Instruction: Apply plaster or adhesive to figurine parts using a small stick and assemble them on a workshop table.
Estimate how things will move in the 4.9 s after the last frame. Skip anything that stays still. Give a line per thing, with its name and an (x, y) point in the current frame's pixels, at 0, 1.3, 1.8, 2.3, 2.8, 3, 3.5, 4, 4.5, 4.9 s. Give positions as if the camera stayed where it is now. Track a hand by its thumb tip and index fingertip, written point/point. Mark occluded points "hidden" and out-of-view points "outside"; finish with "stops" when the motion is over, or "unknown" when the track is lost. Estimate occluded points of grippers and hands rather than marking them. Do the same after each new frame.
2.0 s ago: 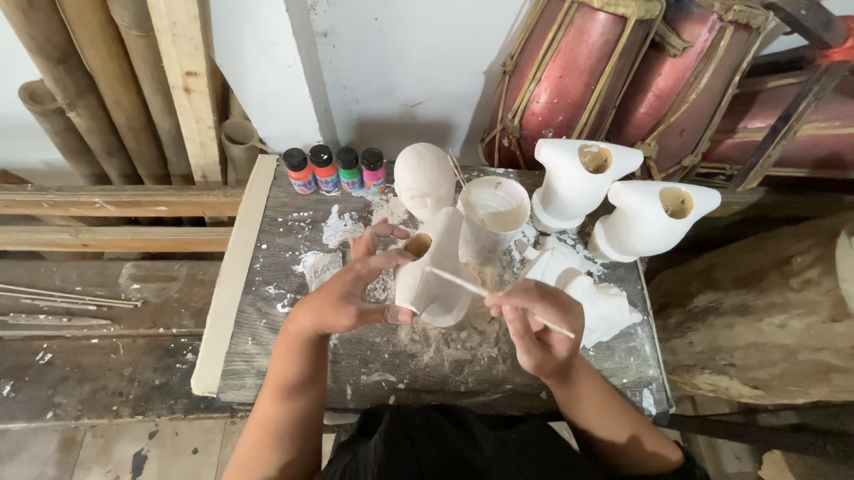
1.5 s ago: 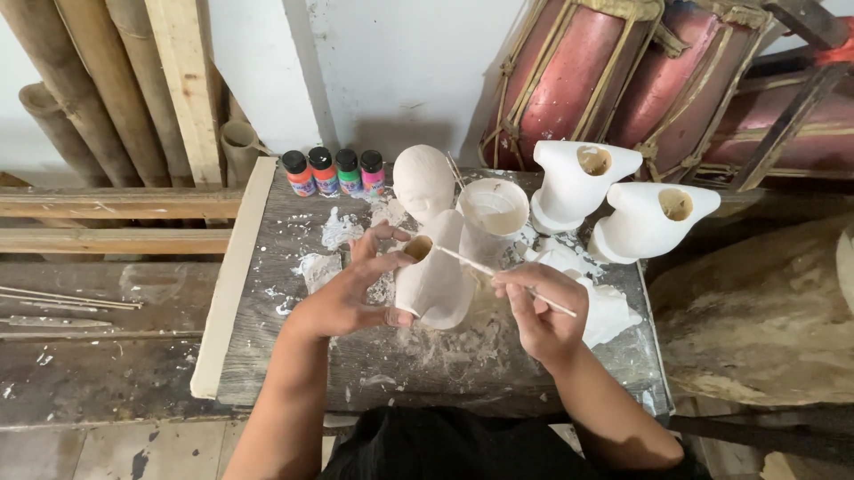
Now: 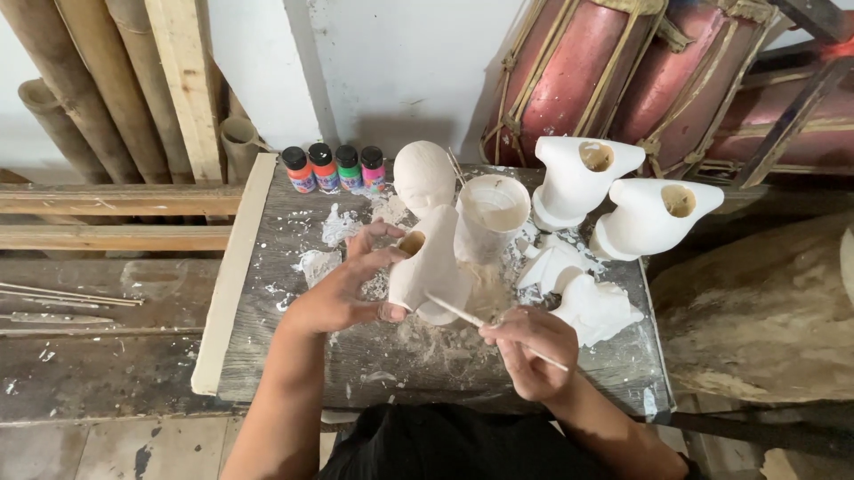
thin white brush stick: (496, 332) (503, 314) (501, 318) (541, 248) (486, 205) (498, 205) (541, 204) (562, 205) (512, 243) (467, 266)
left hand: (404, 316)/(418, 263) (404, 312)/(410, 269) (407, 315)/(412, 270) (406, 316)/(411, 271) (433, 342)/(434, 283) (440, 345)/(440, 284) (410, 327)/(416, 279) (405, 324)/(410, 275) (403, 299)/(415, 265) (387, 297)/(404, 267)
right hand: (500, 340)/(488, 335) (510, 317)/(492, 314) (504, 322)/(490, 321) (554, 255)/(552, 252) (482, 218)/(480, 216) (478, 214)/(479, 223) (548, 198)/(546, 192) (576, 208)/(576, 199) (539, 246)/(534, 243) (490, 262)/(491, 261)

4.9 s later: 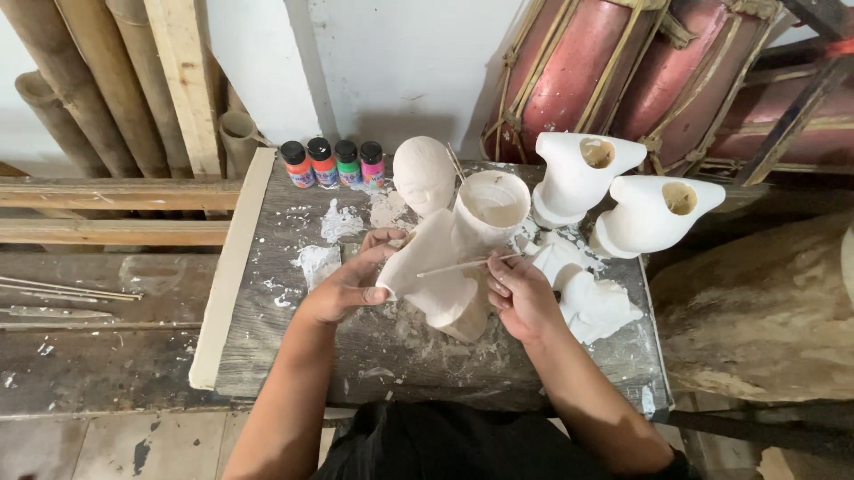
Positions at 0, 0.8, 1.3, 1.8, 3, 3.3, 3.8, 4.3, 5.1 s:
thin white brush stick: (467, 264) (461, 266) (462, 263) (463, 265) (497, 277) (502, 294) (501, 286) (512, 269) (469, 319)
left hand: (386, 295)/(404, 265) (380, 296)/(396, 264) (377, 298)/(394, 265) (377, 300)/(394, 266) (373, 295)/(397, 265) (385, 299)/(406, 269) (386, 288)/(396, 257) (388, 256)/(391, 250) (377, 300)/(399, 258)
right hand: (490, 260)/(491, 259) (478, 260)/(480, 272) (481, 253)/(486, 270) (484, 243)/(490, 271) (501, 289)/(492, 275) (489, 294)/(493, 291) (490, 289)/(489, 280) (515, 276)/(512, 265) (460, 317)/(460, 317)

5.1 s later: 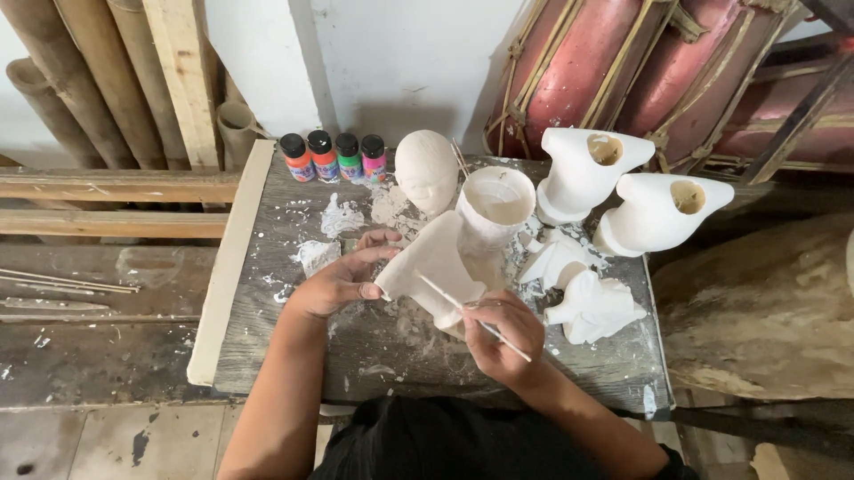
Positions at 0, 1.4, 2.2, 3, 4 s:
thin white brush stick: (474, 317) (484, 304) (479, 303) (481, 286) (449, 329)
right hand: (464, 315)/(464, 315) (479, 308)/(474, 308) (474, 308)/(471, 308) (475, 288)/(471, 288) (439, 334)/(440, 333)

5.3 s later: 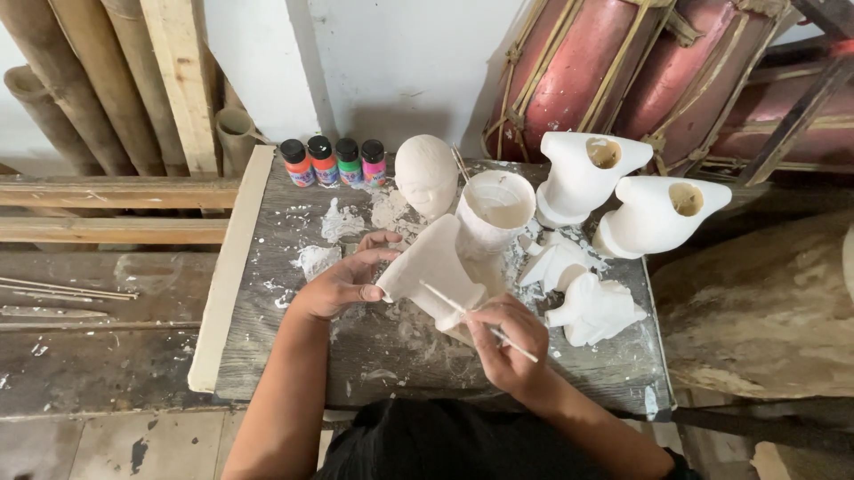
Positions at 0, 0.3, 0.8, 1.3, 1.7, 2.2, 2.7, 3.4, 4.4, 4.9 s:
thin white brush stick: (479, 320) (481, 321) (493, 308) (506, 281) (507, 283) (489, 295) (474, 317) (492, 305) (496, 297) (500, 279)
left hand: (380, 295)/(399, 259) (384, 299)/(401, 259) (379, 305)/(399, 261) (377, 311)/(398, 267) (376, 313)/(397, 268) (377, 313)/(396, 267) (373, 313)/(394, 268) (376, 314)/(397, 268) (371, 301)/(398, 259) (370, 299)/(396, 257)
right hand: (474, 324)/(471, 324) (475, 321)/(471, 323) (488, 305)/(482, 308) (500, 276)/(494, 279) (495, 280)/(492, 284) (488, 295)/(479, 299) (465, 319)/(460, 322) (484, 307)/(480, 311) (488, 296)/(485, 296) (488, 272)/(485, 275)

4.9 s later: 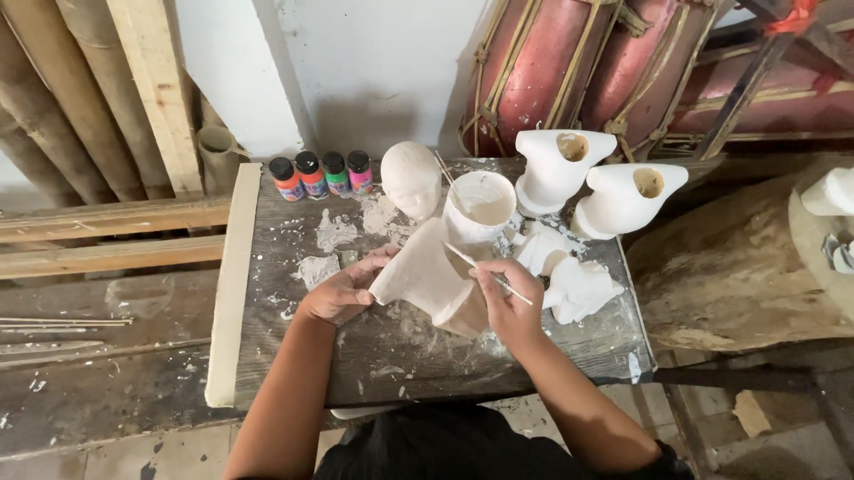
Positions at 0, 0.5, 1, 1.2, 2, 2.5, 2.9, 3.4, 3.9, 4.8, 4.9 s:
white puppet torso: (427, 277) (425, 278) (428, 285) (434, 289) (447, 288) (443, 294) stops
thin white brush stick: (488, 275) (483, 277) (470, 292) (495, 270) (512, 195) (484, 198) (498, 203) (514, 200) (560, 272) (534, 273) (531, 285)
left hand: (371, 306)/(391, 264) (371, 310)/(392, 266) (378, 316)/(394, 268) (384, 323)/(398, 276) (421, 351)/(439, 297) (408, 351)/(430, 304) (405, 351)/(426, 302) (414, 355)/(431, 301) (420, 360)/(433, 303) (415, 361)/(427, 306) (413, 360)/(426, 307)
right hand: (477, 269)/(475, 272) (477, 275)/(470, 273) (459, 293)/(459, 293) (483, 266)/(478, 266) (512, 185)/(514, 194) (484, 206)/(489, 219) (497, 204)/(486, 200) (518, 198)/(515, 191) (588, 269)/(599, 268) (542, 275)/(555, 283) (540, 285)/(550, 293)

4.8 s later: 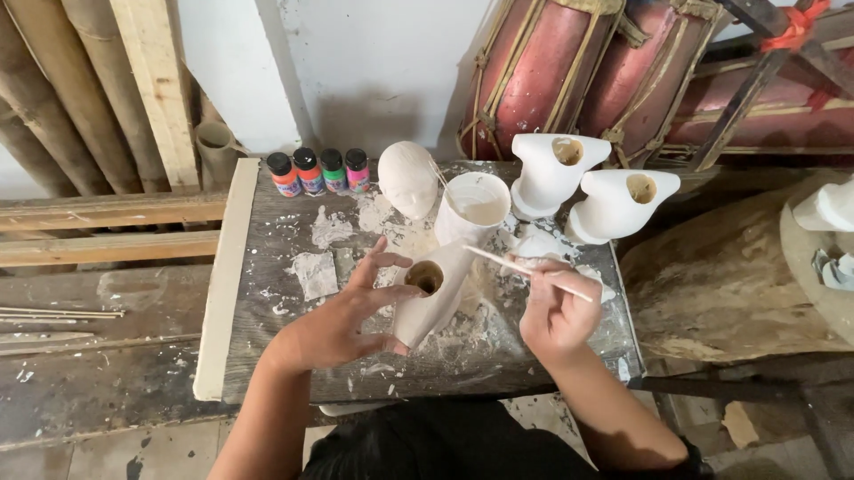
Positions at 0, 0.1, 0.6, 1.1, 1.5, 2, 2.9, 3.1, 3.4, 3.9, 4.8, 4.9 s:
thin white brush stick: (527, 272) (524, 284) (509, 309) (524, 282) (524, 278) (524, 268) (523, 250) (517, 253) (514, 258) (516, 261) (521, 290) (530, 269)
right hand: (536, 274)/(548, 283) (532, 285)/(542, 293) (512, 308)/(523, 317) (532, 283)/(539, 290) (531, 276)/(541, 287) (529, 269)/(538, 278) (545, 245)/(551, 248) (539, 249)/(545, 253) (538, 251)/(547, 256) (539, 244)/(545, 259) (525, 294)/(539, 300) (535, 272)/(545, 279)

